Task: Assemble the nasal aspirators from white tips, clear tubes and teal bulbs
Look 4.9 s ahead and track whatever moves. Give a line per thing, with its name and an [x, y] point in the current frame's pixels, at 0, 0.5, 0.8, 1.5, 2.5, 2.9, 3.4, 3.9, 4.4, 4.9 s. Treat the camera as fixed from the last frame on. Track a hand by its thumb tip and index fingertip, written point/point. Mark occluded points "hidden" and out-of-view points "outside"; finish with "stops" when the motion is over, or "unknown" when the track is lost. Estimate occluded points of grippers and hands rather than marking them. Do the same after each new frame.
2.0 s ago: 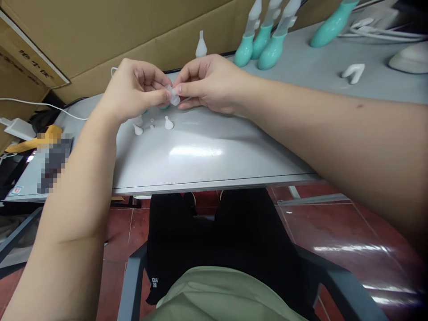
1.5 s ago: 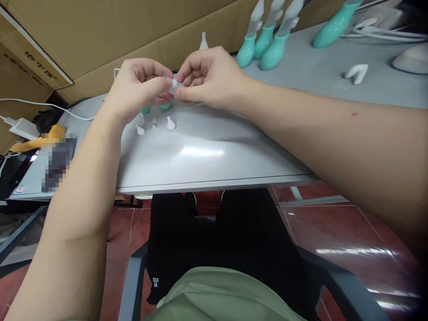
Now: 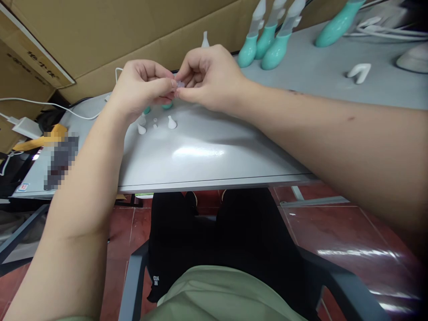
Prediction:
clear plastic tube: [179, 85] [179, 82] [184, 67] [181, 73] [179, 66] [179, 83] [179, 87] [179, 91] [178, 89] [172, 74]
teal bulb: [167, 104] [167, 104] [167, 104] [170, 93] [160, 79] [163, 89] [163, 91] [164, 93] [164, 92] [156, 83]
left hand: [196, 87]/[175, 84] [175, 84]/[174, 82] [167, 90]/[163, 85] [175, 93]/[164, 87] [178, 92]/[163, 93] [170, 100]/[157, 95] [176, 103]/[156, 95] [174, 104]/[157, 96] [225, 113]/[213, 99] [185, 89]/[167, 83]
right hand: [176, 95]/[179, 87] [176, 97]/[181, 86] [186, 79]/[178, 64] [177, 70]/[177, 63] [187, 70]/[178, 67] [187, 86]/[178, 92] [183, 90]/[176, 95] [181, 92]/[175, 97] [177, 95]/[175, 95] [174, 126]/[173, 118]

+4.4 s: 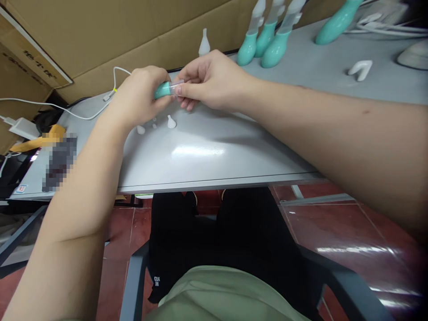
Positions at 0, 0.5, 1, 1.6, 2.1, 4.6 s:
clear plastic tube: [177, 88] [171, 73] [166, 76] [166, 82] [167, 87] [166, 75]
teal bulb: [162, 91] [154, 82] [151, 83] [150, 86] [152, 90] [170, 102]
white cone tip: [171, 123] [169, 119] [177, 77] [177, 77] [177, 84] [161, 61]
left hand: [225, 112]/[213, 98] [184, 88]/[165, 82] [167, 89]/[163, 89] [173, 94]/[163, 91] [182, 90]/[164, 98] [170, 87]/[158, 40]
right hand: [176, 94]/[174, 94] [173, 125]/[172, 118] [181, 76]/[183, 73] [180, 74]/[183, 69] [178, 93]/[185, 81] [188, 102]/[185, 91]

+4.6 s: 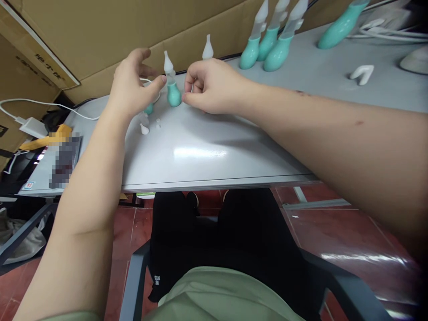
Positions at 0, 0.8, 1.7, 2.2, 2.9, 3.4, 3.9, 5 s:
white cone tip: [144, 129] [144, 128] [152, 94] [158, 92] [158, 93] [158, 94] [159, 98] [139, 99]
small clear valve: [158, 123] [158, 121] [161, 91] [162, 88] hidden hidden hidden hidden
left hand: [174, 89]/[164, 44] [144, 130]/[146, 127] [161, 102]/[141, 103] [169, 98]/[148, 103] [172, 97]/[158, 89] [171, 100]/[160, 93] [170, 100]/[160, 101] [143, 109]/[135, 99]
right hand: [192, 104]/[189, 93] [168, 126]/[153, 126] [163, 88]/[161, 83] [167, 86]/[164, 82] [163, 89]/[160, 86] [162, 90]/[160, 87] [161, 96]/[159, 91] [155, 108]/[154, 110]

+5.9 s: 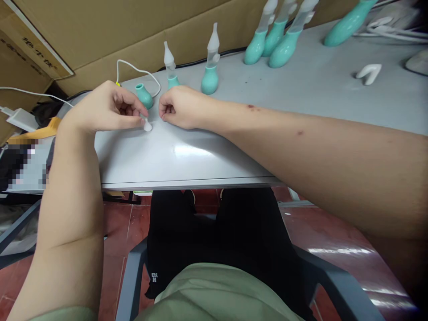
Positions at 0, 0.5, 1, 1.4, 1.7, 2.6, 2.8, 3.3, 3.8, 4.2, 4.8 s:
clear plastic tube: [144, 113] [144, 112] [147, 98] [151, 94] [152, 95] [154, 90] [155, 89] [157, 97] [157, 97] [158, 96] [157, 87]
right hand: [167, 118]/[165, 119] [163, 118]/[163, 119] [152, 98]/[155, 95] [157, 87]/[153, 87] [157, 91]/[154, 89] [143, 101]/[153, 87] [151, 98]/[160, 86] [151, 109]/[159, 96] [155, 109]/[160, 98] [152, 103]/[161, 98] [157, 98]/[151, 86]

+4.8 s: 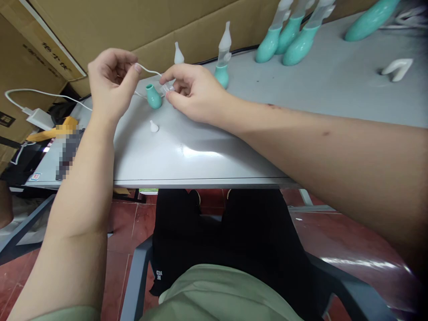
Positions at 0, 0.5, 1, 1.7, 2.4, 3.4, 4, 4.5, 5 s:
white cone tip: [154, 127] [154, 127] [154, 127] [154, 127] [154, 127] [154, 126] [168, 80] [169, 87] [171, 95]
clear plastic tube: [166, 87] [169, 88] [168, 78] [169, 92] [171, 96] [150, 71] [158, 87] [160, 90] [163, 97]
teal bulb: [154, 97] [155, 97] [151, 91] [153, 99] [155, 101] [135, 84] [144, 94] [145, 95] [149, 101]
left hand: [149, 68]/[135, 66] [168, 101]/[158, 94] [173, 98]/[159, 93] [170, 105]/[158, 102] [170, 107]/[164, 104] [156, 79]/[152, 74] [163, 97]/[155, 91] [170, 98]/[163, 91] [170, 100]/[170, 94]
right hand: [166, 98]/[160, 87] [167, 87]/[172, 73] [168, 77]/[168, 72] [174, 98]/[164, 98] [155, 106]/[165, 99] [155, 127]/[157, 116] [171, 84]/[169, 77] [177, 89]/[173, 83] [162, 102]/[177, 93]

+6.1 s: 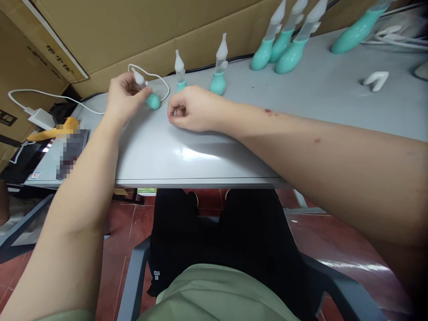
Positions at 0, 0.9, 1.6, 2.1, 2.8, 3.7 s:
white cone tip: [138, 78] [150, 78] [150, 78] [150, 78] [177, 89] [172, 99]
clear plastic tube: [145, 88] [154, 89] [154, 89] [154, 89] [166, 96] [164, 97]
left hand: [160, 84]/[154, 85] [171, 122]/[157, 101] [122, 46]/[137, 84] [157, 76]/[147, 81] [172, 114]/[163, 106] [167, 115]/[157, 114]
right hand: [176, 119]/[170, 123] [178, 128]/[171, 133] [179, 129]/[174, 134] [179, 130]/[173, 133] [154, 106]/[165, 100] [143, 76]/[165, 97]

